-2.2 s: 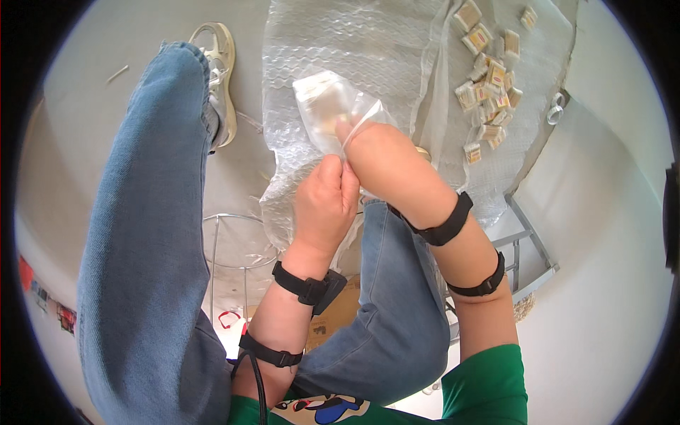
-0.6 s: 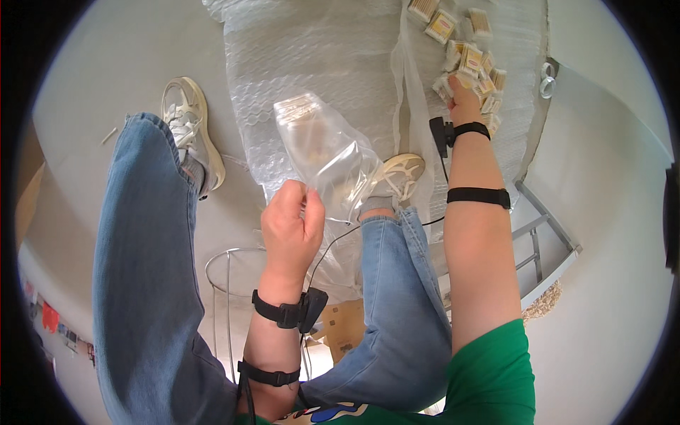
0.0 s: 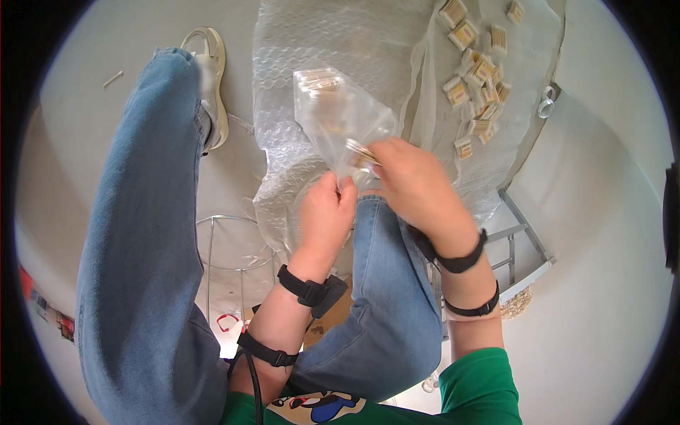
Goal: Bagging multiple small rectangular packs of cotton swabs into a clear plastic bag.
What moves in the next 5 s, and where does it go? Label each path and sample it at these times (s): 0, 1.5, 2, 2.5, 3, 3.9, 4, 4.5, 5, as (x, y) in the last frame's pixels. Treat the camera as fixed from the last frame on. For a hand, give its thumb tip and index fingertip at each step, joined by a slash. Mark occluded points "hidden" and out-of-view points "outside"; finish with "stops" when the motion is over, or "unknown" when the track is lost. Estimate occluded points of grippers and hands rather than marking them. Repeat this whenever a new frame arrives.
clear plastic bag: (340, 122) (331, 125) (346, 133) (340, 130) (331, 121) (339, 131) (340, 129) (328, 135) (328, 132)
pack of cotton swabs: (363, 155) (321, 108) (347, 122) (335, 123) hidden hidden hidden hidden hidden
pack of cotton swabs: (457, 92) (457, 92) (459, 89) (454, 119) (321, 112) (341, 123) (343, 123) hidden hidden
pack of cotton swabs: (482, 70) (482, 70) (482, 70) (482, 70) (482, 70) (482, 70) (487, 70) (471, 79) (362, 147)
left hand: (352, 188)/(338, 191) (347, 190)/(340, 193) (337, 169)/(322, 169) (336, 162)/(325, 172) (342, 166)/(332, 179) (320, 167)/(312, 182) (322, 167)/(312, 181) (345, 192)/(330, 197) (346, 191)/(344, 200)
right hand: (379, 172)/(376, 158) (321, 123)/(314, 111) (460, 98)/(471, 89) (460, 119)/(465, 110) (328, 116)/(330, 110) (477, 79)/(472, 80) (483, 74)/(496, 83) (468, 86)/(469, 79) (385, 162)/(377, 143)

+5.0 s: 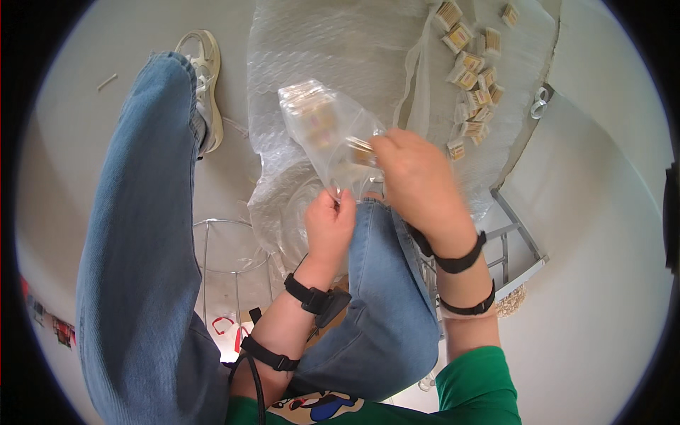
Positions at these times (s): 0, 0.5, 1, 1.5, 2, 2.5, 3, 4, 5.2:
pack of cotton swabs: (363, 151) (329, 120) hidden hidden hidden hidden hidden hidden hidden
pack of cotton swabs: (457, 150) (457, 150) (457, 150) (457, 143) (389, 166) (329, 121) (320, 127) hidden hidden
pack of cotton swabs: (464, 78) (464, 78) (464, 78) (464, 78) (464, 78) (464, 78) (464, 78) (330, 144) (335, 146)
left hand: (347, 194)/(345, 203) (351, 194)/(348, 203) (336, 187)/(325, 195) (336, 182)/(327, 189) (347, 174)/(335, 187) (347, 176)/(339, 188) (340, 181)/(328, 192) (351, 193)/(340, 200) (328, 184)/(314, 187)
right hand: (386, 166)/(379, 147) (330, 148)/(328, 140) (390, 164)/(388, 159) (451, 146)/(463, 138) (409, 164)/(412, 142) (343, 121)/(352, 117) (472, 94)/(464, 99) (344, 171)/(341, 163) (465, 53)/(465, 56)

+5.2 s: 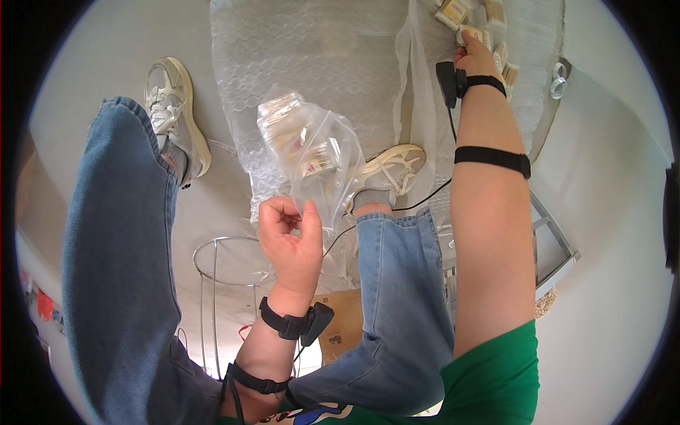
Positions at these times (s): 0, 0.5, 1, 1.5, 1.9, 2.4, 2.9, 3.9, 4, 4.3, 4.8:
clear plastic bag: (310, 152) (307, 149) (297, 140) (303, 148) (309, 151) (310, 148) (305, 147) (304, 148) (303, 148) (303, 145) (313, 158)
pack of cotton swabs: (473, 37) (382, 174) (303, 138) (295, 138) (290, 141) (292, 140) (295, 139) (296, 141) (299, 140) (296, 140) (292, 140)
pack of cotton swabs: (453, 13) (453, 13) (453, 13) (453, 13) (456, 18) (445, 60) (314, 198) (302, 171) (300, 173) (304, 159) (317, 171)
left hand: (310, 205)/(294, 211) (315, 197)/(305, 208) (315, 201)/(309, 213) (306, 203)/(302, 222) (320, 210)/(304, 222) (331, 213)/(318, 225) (331, 211)/(323, 223) (329, 214)/(324, 226) (328, 214)/(323, 226) (321, 216)/(318, 227) (313, 216)/(309, 225)
right hand: (464, 31)/(465, 35) (386, 190)/(387, 168) (305, 159)/(303, 151) (297, 169)/(298, 173) (457, 25)/(459, 37) (456, 73)/(447, 58) (344, 201)/(336, 171) (324, 167)/(315, 152) (325, 166)/(317, 151) (315, 164)/(307, 149) (478, 84)/(476, 88)

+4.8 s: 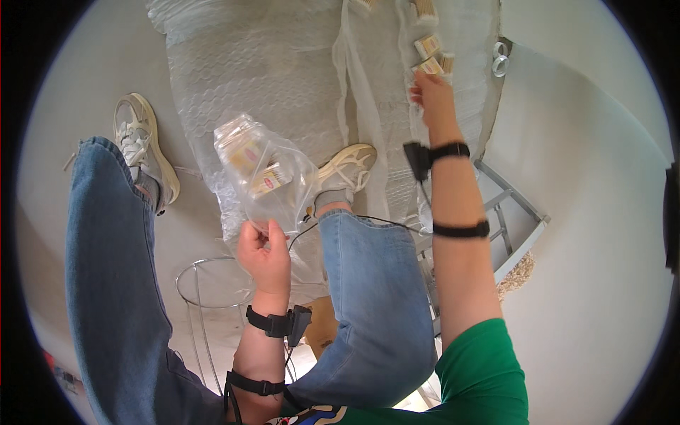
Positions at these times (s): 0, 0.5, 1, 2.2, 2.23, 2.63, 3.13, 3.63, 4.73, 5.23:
clear plastic bag: (266, 170) (253, 173) (252, 158) (255, 166) (256, 166) (253, 163) (259, 163) stops
pack of cotton swabs: (269, 180) (256, 187) hidden hidden hidden hidden hidden hidden hidden hidden
pack of cotton swabs: (429, 68) (414, 77) (256, 159) (261, 170) (263, 170) (261, 171) (264, 171) (263, 174) hidden hidden
pack of cotton swabs: hidden hidden (419, 92) (419, 92) (419, 92) (419, 92) (408, 97) (342, 124) (240, 199) (261, 179)
left hand: (273, 223)/(271, 231) (269, 220)/(260, 229) (270, 212)/(268, 223) (266, 212)/(236, 203) (268, 213)/(236, 204) (284, 219)/(263, 222) (291, 215)/(293, 223) (293, 212)/(297, 219) (308, 212)/(303, 220) (303, 218)/(301, 226)
right hand: (410, 77)/(409, 81) (421, 81)/(420, 81) (277, 179)/(257, 160) (426, 78)/(451, 72) (424, 77)/(449, 68) (449, 109)/(453, 99) (429, 97)/(431, 85) (451, 99)/(453, 100) (296, 182)/(307, 184) (279, 190)/(281, 181)

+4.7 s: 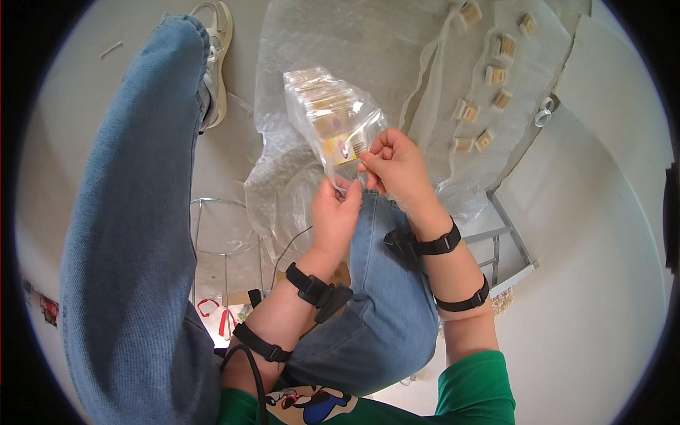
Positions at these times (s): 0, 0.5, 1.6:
pack of cotton swabs: (467, 112) (467, 112) (418, 155)
left hand: (358, 184)/(349, 191) (349, 189)/(344, 195) (337, 152)/(331, 135)
right hand: (362, 153)/(371, 158) (336, 154)/(341, 147) (421, 163)/(415, 147)

